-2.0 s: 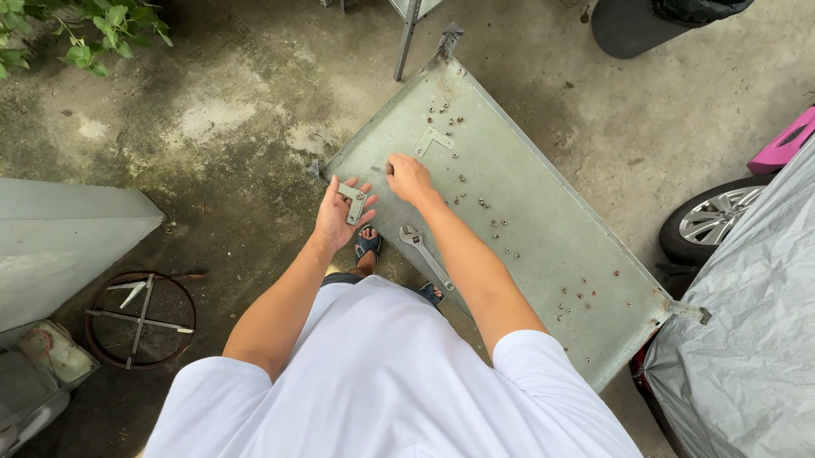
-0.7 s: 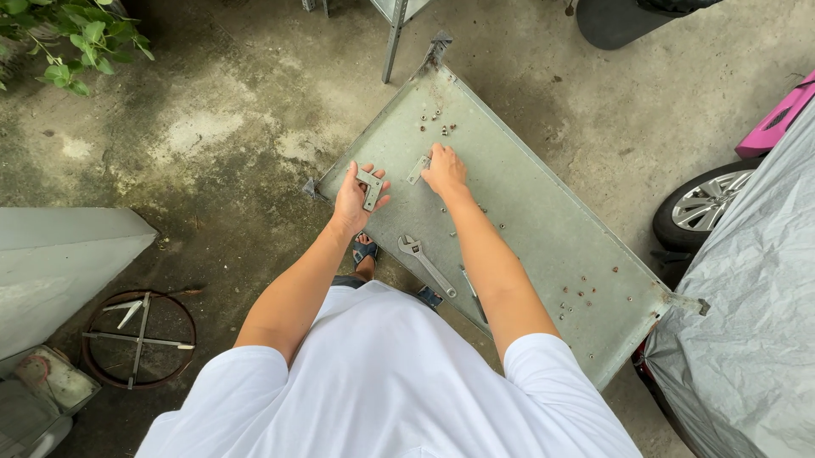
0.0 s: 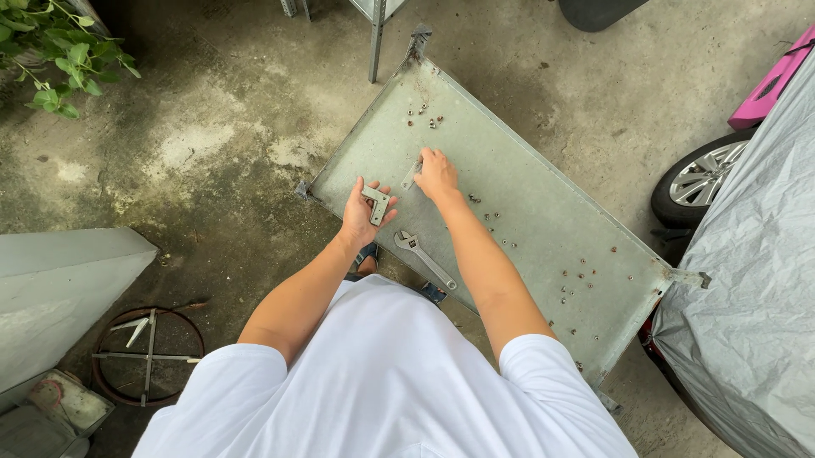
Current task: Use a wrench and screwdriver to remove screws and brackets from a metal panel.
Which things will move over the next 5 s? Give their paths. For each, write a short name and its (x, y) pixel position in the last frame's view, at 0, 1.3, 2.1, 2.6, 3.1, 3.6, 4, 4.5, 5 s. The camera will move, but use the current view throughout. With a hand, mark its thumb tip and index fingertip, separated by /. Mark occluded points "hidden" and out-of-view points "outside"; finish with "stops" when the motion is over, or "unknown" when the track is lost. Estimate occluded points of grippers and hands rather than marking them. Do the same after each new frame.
L-shaped metal brackets: (378, 202) (376, 194) (378, 178) (379, 149) (370, 153) (373, 141) (389, 141) (374, 124) (374, 124)
left hand: (358, 178)/(380, 181) (361, 168)/(378, 174) (364, 149)/(382, 158) (358, 116)/(388, 131) (354, 120)/(381, 137) (348, 106)/(383, 126) (359, 102)/(399, 126) (336, 86)/(381, 106) (339, 87)/(382, 107)
right hand: (417, 175)/(422, 160) (424, 158)/(429, 142) (428, 142)/(429, 138) (434, 159)/(437, 153) (407, 140)/(410, 126) (416, 172)/(417, 167) (414, 160)/(417, 156) (418, 148)/(419, 135) (402, 167)/(404, 154)

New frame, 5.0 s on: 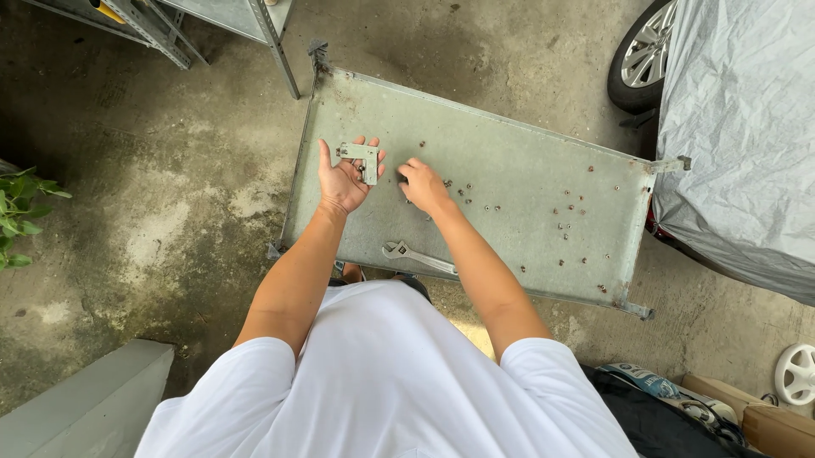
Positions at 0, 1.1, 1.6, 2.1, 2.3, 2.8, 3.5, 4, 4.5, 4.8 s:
L-shaped metal brackets: (364, 156) (379, 157) (383, 157) (386, 157) (386, 158) (380, 166) (385, 160) (379, 163) (392, 166) (382, 164)
handful of nuts and bolts: (358, 167) (372, 168) (375, 167) (377, 168) (377, 169) (371, 175) (374, 172) (368, 175) (379, 178) (369, 175)
left hand: (316, 140)/(363, 136) (339, 139)/(382, 136) (346, 136)/(387, 138) (347, 136)/(390, 138) (348, 140)/(389, 139) (344, 145)/(383, 148) (359, 142)/(389, 138) (352, 144)/(383, 142) (368, 145)/(397, 148) (355, 143)/(386, 144)
right hand: (405, 181)/(401, 168) (419, 175)/(418, 160) (422, 177)/(421, 169) (427, 187)/(433, 169) (421, 193)/(423, 183) (429, 193)/(429, 184) (402, 200)/(409, 178) (416, 203)/(417, 193) (410, 165)/(410, 157) (401, 197)/(401, 188)

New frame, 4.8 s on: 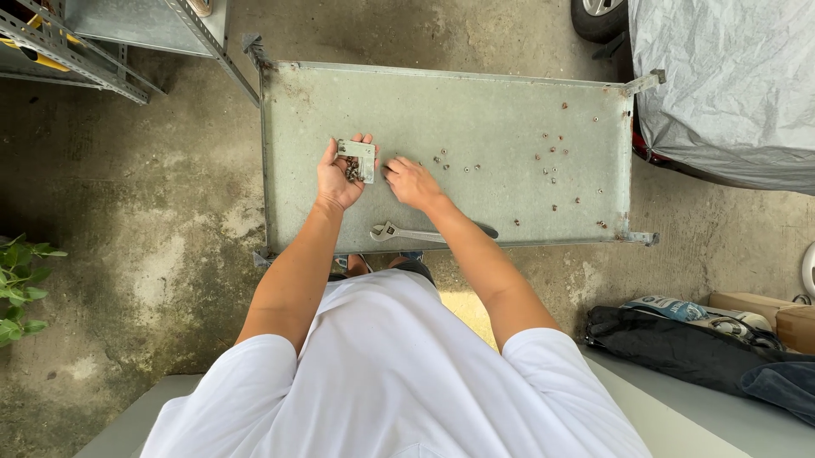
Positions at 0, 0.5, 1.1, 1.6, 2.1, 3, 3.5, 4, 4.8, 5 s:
L-shaped metal brackets: (362, 154) (378, 159) (408, 163) (403, 166) (403, 166) (421, 167) (431, 161) (442, 164) (515, 162) (539, 175)
handful of nuts and bolts: (352, 168) (367, 174) (399, 177) (394, 181) (395, 183) (414, 183) (423, 178) (438, 184) (498, 170) (521, 182)
left hand: (330, 139)/(360, 133) (347, 143)/(378, 140) (380, 149)/(405, 141) (373, 156)/(399, 146) (371, 156)/(398, 147) (395, 158)/(417, 147) (403, 155)/(425, 140) (424, 155)/(447, 149) (499, 138)/(523, 143) (526, 152)/(550, 162)
right hand: (388, 183)/(386, 174) (423, 192)/(418, 188) (437, 166)/(433, 155) (433, 174)/(428, 160) (435, 191)/(430, 184) (450, 159)/(446, 152) (466, 171)/(465, 156) (458, 169)/(457, 160) (531, 213)/(532, 208) (552, 194)/(556, 186)

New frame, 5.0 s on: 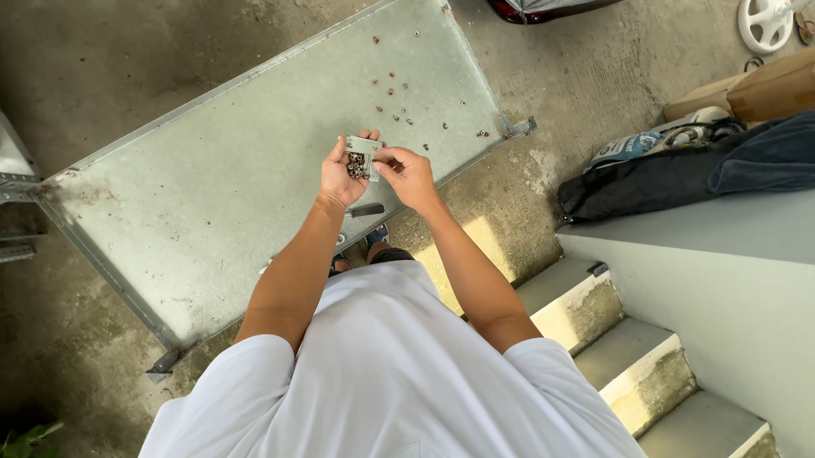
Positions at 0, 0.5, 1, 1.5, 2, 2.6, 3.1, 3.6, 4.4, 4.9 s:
L-shaped metal brackets: (367, 149) (377, 140) (392, 140) (374, 126) (332, 137) (341, 145) (321, 144) stops
handful of nuts and bolts: (355, 165) (364, 155) (379, 154) (360, 144) (323, 156) (334, 163) (316, 165) stops
left hand: (340, 136)/(369, 130) (350, 124)/(377, 119) (367, 125)/(392, 122) (343, 115)/(370, 105) (299, 134)/(322, 116) (310, 142)/(332, 126) (288, 147)/(307, 125) stops
right hand: (381, 163)/(381, 154) (453, 157)/(452, 139) (423, 145)/(423, 135) (409, 160)/(408, 145) (424, 132)/(421, 128) (364, 161)/(360, 154) (386, 155)/(384, 150) (373, 146)/(367, 134) (351, 152)/(348, 146) (351, 147)/(343, 135)

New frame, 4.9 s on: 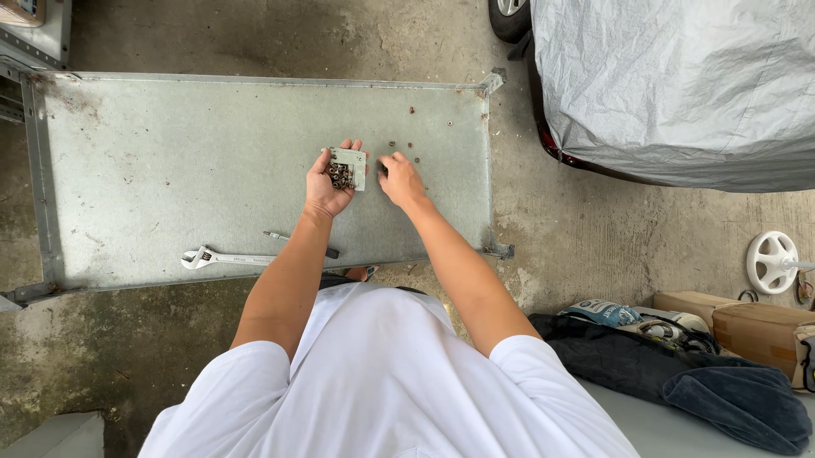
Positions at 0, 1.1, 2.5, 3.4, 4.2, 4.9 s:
L-shaped metal brackets: (354, 160) (356, 163) (360, 162) (367, 153) (363, 153) (411, 170)
handful of nuts and bolts: (340, 176) (343, 179) (347, 176) (354, 167) (350, 169) (392, 182)
left hand: (324, 149)/(350, 138) (327, 152)/(351, 140) (332, 149)/(356, 140) (341, 140)/(365, 131) (335, 140)/(360, 131) (383, 153)/(411, 146)
right hand: (381, 173)/(381, 159) (397, 156)/(400, 151) (377, 154)/(378, 138) (398, 144)/(396, 133) (409, 133)/(408, 128) (461, 212)/(459, 205)

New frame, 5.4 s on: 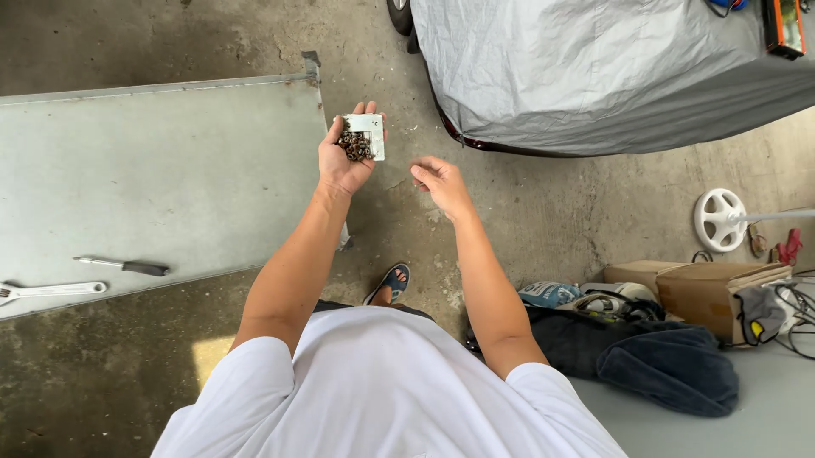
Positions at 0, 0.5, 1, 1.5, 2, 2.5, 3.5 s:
L-shaped metal brackets: (371, 127) (317, 77) (214, 8) outside outside outside outside
handful of nuts and bolts: (355, 145) (309, 102) (216, 38) outside outside outside outside
left hand: (337, 117)/(362, 101) (279, 78)/(296, 49) (171, 14)/outside outside outside outside outside
right hand: (414, 166)/(410, 163) (387, 137)/(378, 137) (289, 41)/(283, 45) outside outside outside outside

